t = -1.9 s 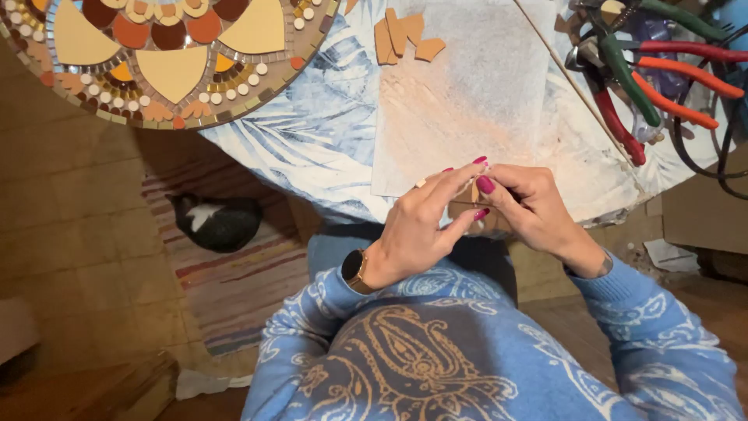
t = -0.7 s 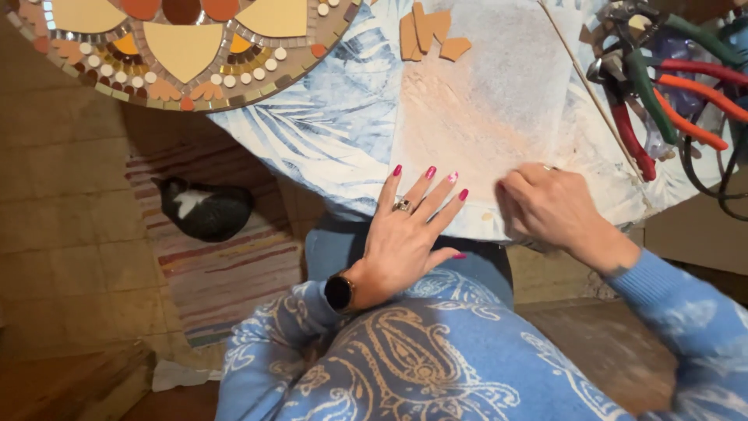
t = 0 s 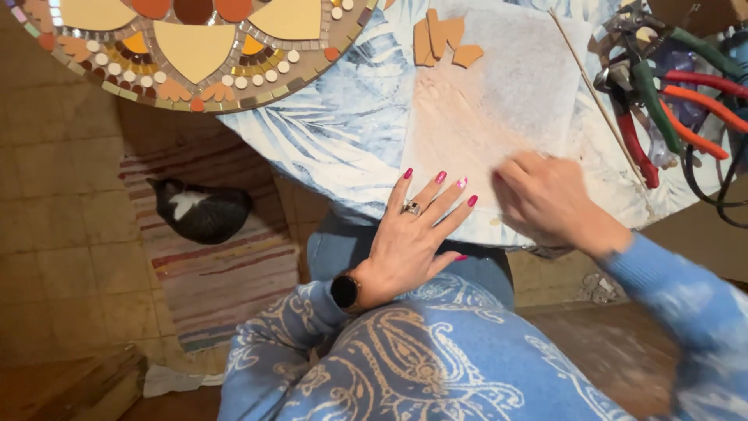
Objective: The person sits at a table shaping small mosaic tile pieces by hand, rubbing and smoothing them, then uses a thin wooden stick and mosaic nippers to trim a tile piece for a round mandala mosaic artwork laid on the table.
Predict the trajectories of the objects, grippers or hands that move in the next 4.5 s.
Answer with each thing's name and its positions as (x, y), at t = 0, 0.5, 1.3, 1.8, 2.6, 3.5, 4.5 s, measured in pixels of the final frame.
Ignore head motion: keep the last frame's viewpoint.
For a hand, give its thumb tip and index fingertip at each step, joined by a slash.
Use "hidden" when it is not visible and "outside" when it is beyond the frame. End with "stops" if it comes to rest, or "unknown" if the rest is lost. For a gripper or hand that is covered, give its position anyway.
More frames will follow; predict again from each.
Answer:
small tan mosaic tile piece: (498, 179) (499, 187) (501, 203) (500, 206) (499, 204) (492, 198) hidden
left hand: (455, 259)/(470, 202) (455, 260)/(472, 203) (496, 219)/(506, 176) (498, 218)/(508, 180) (486, 209)/(499, 185) (488, 213)/(492, 180) (471, 258)/(484, 197)
right hand: (498, 183)/(502, 179) (526, 210)/(527, 203) (508, 195)/(501, 201) (506, 196)/(497, 198) (507, 201)/(498, 205) (498, 211)/(490, 214) (501, 182)/(511, 179)

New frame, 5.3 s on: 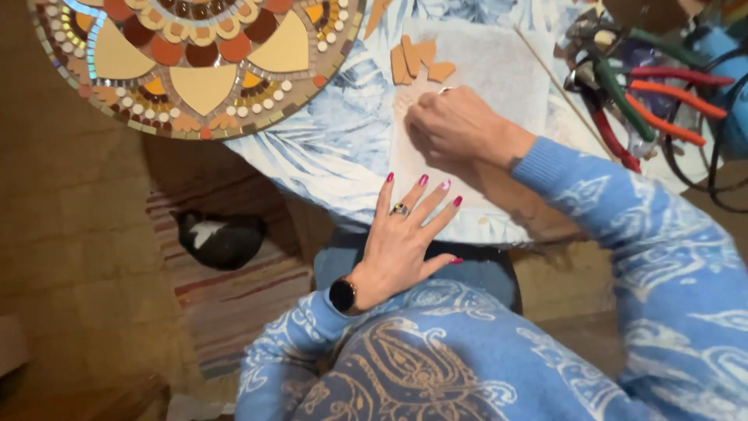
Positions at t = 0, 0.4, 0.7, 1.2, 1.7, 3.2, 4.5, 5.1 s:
small tan mosaic tile piece: hidden hidden hidden hidden (490, 193) hidden (474, 199) (465, 203)
left hand: (452, 261)/(457, 203) (449, 264)/(453, 202) (446, 264)/(450, 204) (447, 263)/(449, 204) (458, 243)/(452, 186) (448, 258)/(448, 201) (448, 222)/(455, 181) (459, 219)/(471, 188)
right hand: (426, 134)/(432, 130) (491, 194)/(498, 188) (435, 150)/(445, 146) (407, 117)/(420, 112) (497, 210)/(504, 206) (419, 143)/(426, 140) (480, 210)/(483, 212) (466, 214)/(461, 214)

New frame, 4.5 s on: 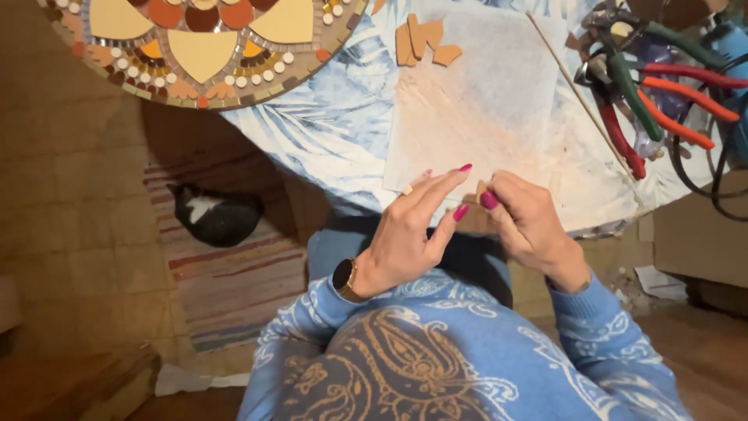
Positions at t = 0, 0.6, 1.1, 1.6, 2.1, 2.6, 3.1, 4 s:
small tan mosaic tile piece: (480, 191) (471, 194) (461, 205) (470, 197) (465, 199) (467, 200) (471, 198) (464, 198)
left hand: (454, 212)/(464, 171) (466, 209)/(480, 178) (453, 188)/(469, 187) (453, 222)/(464, 176) (458, 213)/(465, 182) (467, 204)/(454, 192) (453, 191)/(462, 206) (455, 190)/(455, 185)
right hand: (486, 203)/(489, 204) (472, 205)/(466, 205) (464, 210)/(466, 215) (474, 199)/(468, 206) (473, 204)/(464, 213) (478, 195)/(473, 199) (486, 192)/(477, 204) (472, 205)/(475, 218)

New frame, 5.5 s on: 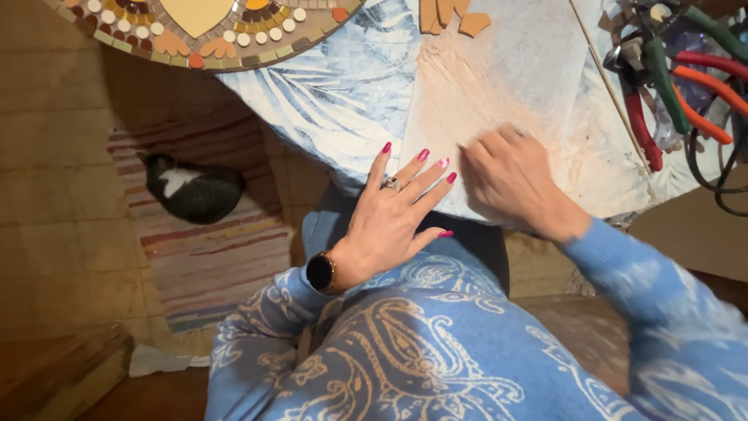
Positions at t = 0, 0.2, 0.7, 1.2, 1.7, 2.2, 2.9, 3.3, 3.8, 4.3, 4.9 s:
left hand: (442, 235)/(449, 179) (443, 238)/(450, 183) (453, 214)/(453, 167) (479, 198)/(489, 175) (478, 195)/(485, 176) (460, 231)/(452, 176) (450, 235)/(453, 175) stops
right hand: (465, 157)/(477, 162) (426, 104)/(439, 103) (559, 172)/(546, 151) (505, 195)/(504, 193) (497, 178)/(498, 191) (521, 186)/(516, 180) (498, 184)/(508, 180) (440, 79)/(454, 82) (496, 188)/(501, 186) (500, 190)/(508, 185) (470, 182)/(468, 162)

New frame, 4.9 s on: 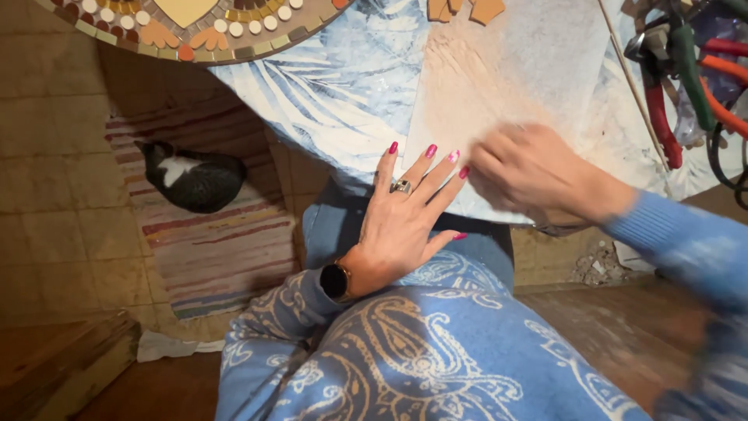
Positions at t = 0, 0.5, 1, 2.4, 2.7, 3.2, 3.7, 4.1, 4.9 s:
small tan mosaic tile piece: hidden (507, 185) (497, 189) hidden (494, 189) (490, 180) (500, 162) hidden hidden
left hand: (455, 238)/(461, 174) (482, 211)/(488, 172) (488, 203)/(496, 182) (476, 212)/(477, 164) (482, 208)/(497, 171) (479, 197)/(494, 166) (478, 206)/(482, 162) (467, 228)/(464, 179) (465, 229)/(466, 181)
right hand: (479, 177)/(476, 157) (521, 193)/(526, 196) (512, 186)/(507, 189) (529, 179)/(538, 171) (503, 185)/(510, 190) (505, 175)/(494, 187) (506, 173)/(499, 169) (463, 146)/(471, 143) (457, 133)/(468, 130)

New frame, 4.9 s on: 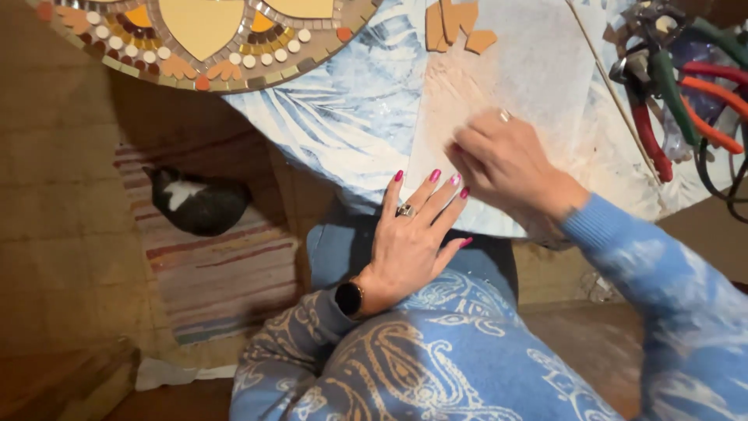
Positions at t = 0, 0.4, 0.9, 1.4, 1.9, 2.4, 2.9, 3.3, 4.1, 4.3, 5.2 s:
small tan mosaic tile piece: hidden hidden hidden hidden (501, 211) (499, 202) (497, 194) (496, 188) (464, 202) (462, 205) (469, 206)
left hand: (461, 245)/(460, 198) (460, 242)/(461, 195) (459, 242)/(460, 193) (466, 244)/(465, 198) (487, 236)/(500, 200) (468, 232)/(478, 190) (457, 246)/(465, 196) (455, 214)/(466, 180) (459, 207)/(482, 182) (453, 198)/(477, 183) (461, 228)/(474, 196)
right hand: (451, 153)/(462, 149) (451, 158)/(459, 153) (480, 179)/(485, 174) (549, 199)/(542, 186) (506, 208)/(501, 215) (510, 201)/(516, 198) (477, 182)/(475, 167) (501, 191)/(500, 200) (472, 200)/(464, 206) (471, 203)/(464, 210) (491, 200)/(473, 209)

